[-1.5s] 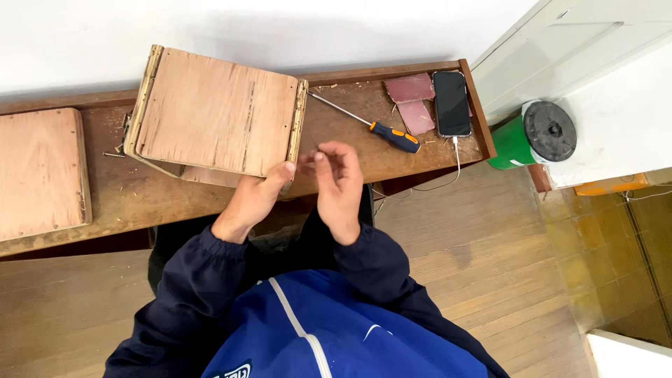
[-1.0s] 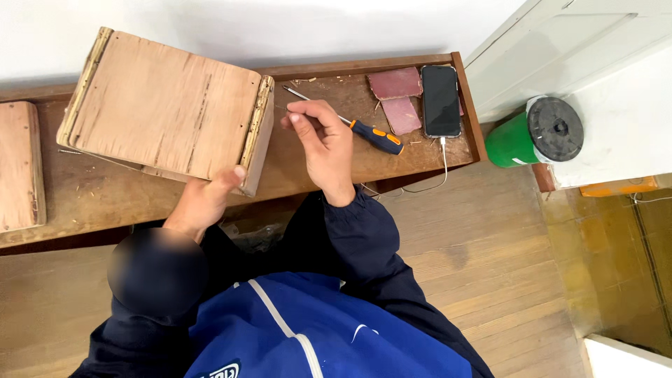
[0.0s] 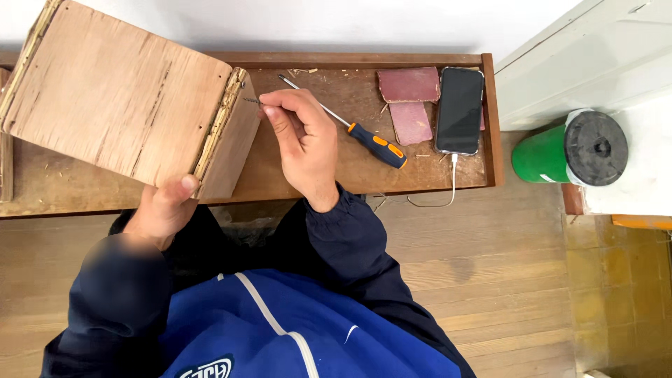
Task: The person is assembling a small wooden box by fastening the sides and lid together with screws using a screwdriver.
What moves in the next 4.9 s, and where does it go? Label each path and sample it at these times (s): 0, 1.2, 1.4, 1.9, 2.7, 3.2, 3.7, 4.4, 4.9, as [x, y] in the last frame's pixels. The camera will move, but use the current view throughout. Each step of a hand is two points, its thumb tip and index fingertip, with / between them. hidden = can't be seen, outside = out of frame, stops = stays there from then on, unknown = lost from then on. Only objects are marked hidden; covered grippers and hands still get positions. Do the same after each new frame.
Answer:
plywood box: [126, 97] [117, 101] [119, 103] [119, 103] [124, 95] [126, 92] [127, 94] [138, 96] [148, 94]
small metal screw: [252, 100] [234, 110] [242, 127] [232, 138] [242, 135] hidden hidden hidden hidden
left hand: [199, 177]/[189, 122] [204, 182]/[195, 137] [210, 181]/[202, 140] [219, 181]/[212, 143] [229, 173]/[221, 130] [230, 165]/[226, 127] [230, 167]/[231, 131] [228, 166]/[229, 134] [234, 169]/[236, 138]
right hand: [272, 105]/[264, 98] [243, 111]/[235, 108] [247, 129]/[238, 124] [229, 140]/[230, 135] [241, 127]/[234, 165] [231, 123]/[227, 155] stops

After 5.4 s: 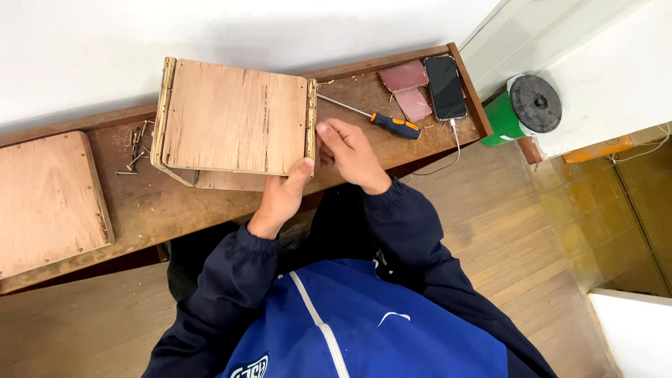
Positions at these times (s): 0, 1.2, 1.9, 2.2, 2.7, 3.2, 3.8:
screwdriver with dark and orange handle: [373, 117] [402, 131] [405, 115] [403, 124] [402, 126] [402, 127] [401, 122]
left hand: [315, 160]/[296, 140] [308, 162]/[288, 145] [309, 169]/[292, 154] [319, 160]/[297, 144] stops
right hand: [321, 123]/[321, 146] [419, 137]/[421, 119] [440, 110]/[450, 88] [439, 119]/[436, 113] [489, 102]/[457, 113] [476, 109]/[456, 117] [478, 108]/[462, 107]

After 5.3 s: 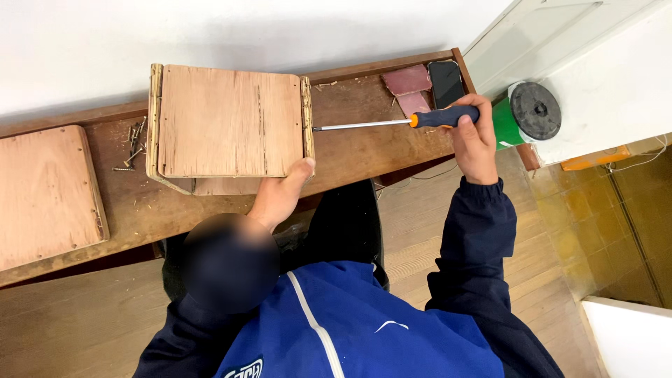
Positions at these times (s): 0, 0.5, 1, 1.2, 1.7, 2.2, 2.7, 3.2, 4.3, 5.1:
plywood box: [230, 127] [223, 128] [222, 128] [222, 129] [220, 128] [221, 127] [245, 107] [243, 113] stops
screwdriver with dark and orange handle: [400, 122] [397, 115] [396, 114] [395, 113] [395, 114] [391, 119] [361, 120] [357, 124] [401, 196] [422, 177]
small metal screw: hidden hidden hidden hidden hidden hidden hidden hidden [319, 186] [329, 154]
left hand: [319, 159]/[298, 148] [320, 153]/[298, 140] [316, 154]/[296, 142] [316, 149]/[296, 136] [305, 151]/[299, 135] [317, 147]/[296, 134] [322, 150]/[308, 133] [158, 169]/[154, 168] [314, 185]/[316, 183] [339, 158]/[350, 145]
right hand: [467, 114]/[462, 102] [465, 102]/[459, 98] [466, 95]/[450, 103] [456, 103]/[456, 95] [451, 104]/[452, 99] [450, 104]/[435, 115] [382, 144]/[395, 127] [383, 150]/[392, 133] [431, 206]/[438, 189] [455, 189]/[467, 175]

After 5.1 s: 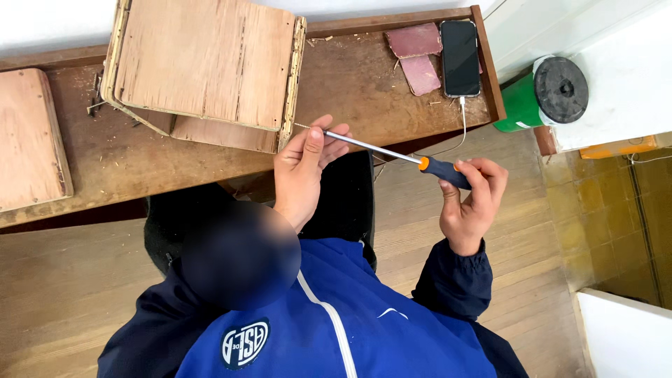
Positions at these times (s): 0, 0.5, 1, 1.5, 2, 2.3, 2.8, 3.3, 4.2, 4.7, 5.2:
screwdriver with dark and orange handle: [410, 159] [399, 148] [398, 148] [389, 149] [387, 147] [389, 151] stops
left hand: [315, 132]/[331, 117] [288, 151]/[323, 166] [277, 107]/[276, 114] [274, 112]/[276, 117] [277, 116]/[280, 117] [272, 119]/[276, 120] [271, 121]/[277, 124] [271, 118]/[276, 119] [272, 108]/[279, 114] [271, 110]/[281, 121] [270, 106]/[280, 115]
right hand: [446, 175]/[460, 160] [434, 161]/[448, 145] [449, 160]/[460, 148] [460, 157]/[437, 149] [457, 150]/[435, 145] [461, 158]/[433, 147] [463, 165]/[461, 147] [448, 165]/[466, 142] [457, 165]/[458, 154] [458, 167]/[462, 142] [465, 162]/[453, 155]

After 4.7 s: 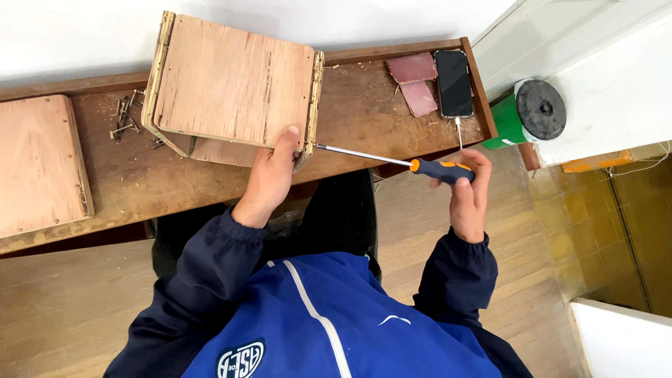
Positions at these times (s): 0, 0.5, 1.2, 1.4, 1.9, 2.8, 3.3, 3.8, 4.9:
plywood box: [232, 89] [231, 86] [231, 92] [231, 89] [229, 90] [230, 92] [232, 90] [232, 90] [265, 87]
screwdriver with dark and orange handle: [402, 163] [402, 164] [400, 161] [400, 161] [401, 158] [404, 158] [412, 128] [362, 110] [392, 127]
left hand: [297, 127]/[301, 138] [297, 123]/[301, 132] [294, 127]/[300, 135] [291, 123]/[296, 133] [294, 128]/[297, 128] [292, 141]/[294, 142] [258, 159]/[279, 171] [226, 228]/[233, 218] [252, 136]/[246, 116]
right hand: [465, 176]/[466, 154] [472, 172]/[458, 166] [465, 175]/[466, 158] [471, 168]/[459, 165] [454, 172]/[469, 158] [460, 170]/[467, 161] [452, 143]/[461, 143] [382, 133]/[392, 119] [316, 139]/[309, 117]

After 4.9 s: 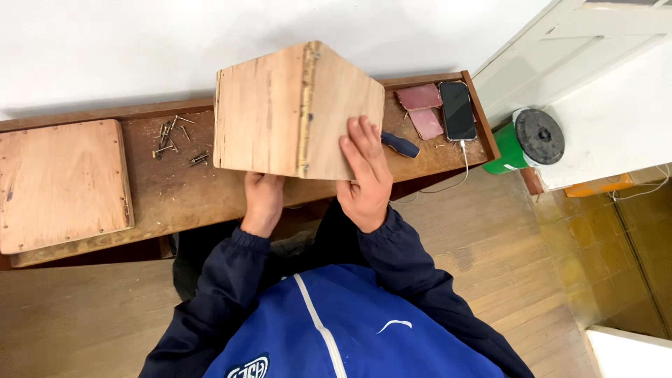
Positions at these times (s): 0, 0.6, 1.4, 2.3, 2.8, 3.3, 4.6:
plywood box: [297, 113] [315, 150] [315, 135] [303, 136] [291, 133] [310, 112] [313, 106]
small metal screw: hidden [280, 170] [260, 151] [264, 168] hidden hidden hidden
small metal screw: hidden [284, 220] [275, 196] [292, 201] hidden hidden hidden
small metal screw: hidden hidden hidden hidden [196, 166] [220, 173] [322, 166]
left hand: [280, 156]/[274, 139] [311, 169]/[317, 155] [327, 187]/[352, 185] [197, 163]/[194, 158] [192, 168]/[189, 168] [220, 166]/[221, 167] [332, 176]/[334, 169]
right hand: [342, 157]/[339, 137] [348, 171]/[445, 179] [350, 155]/[380, 145] [360, 131]/[366, 111] [315, 129]/[310, 113] [346, 121]/[333, 109] [380, 154]/[365, 134]

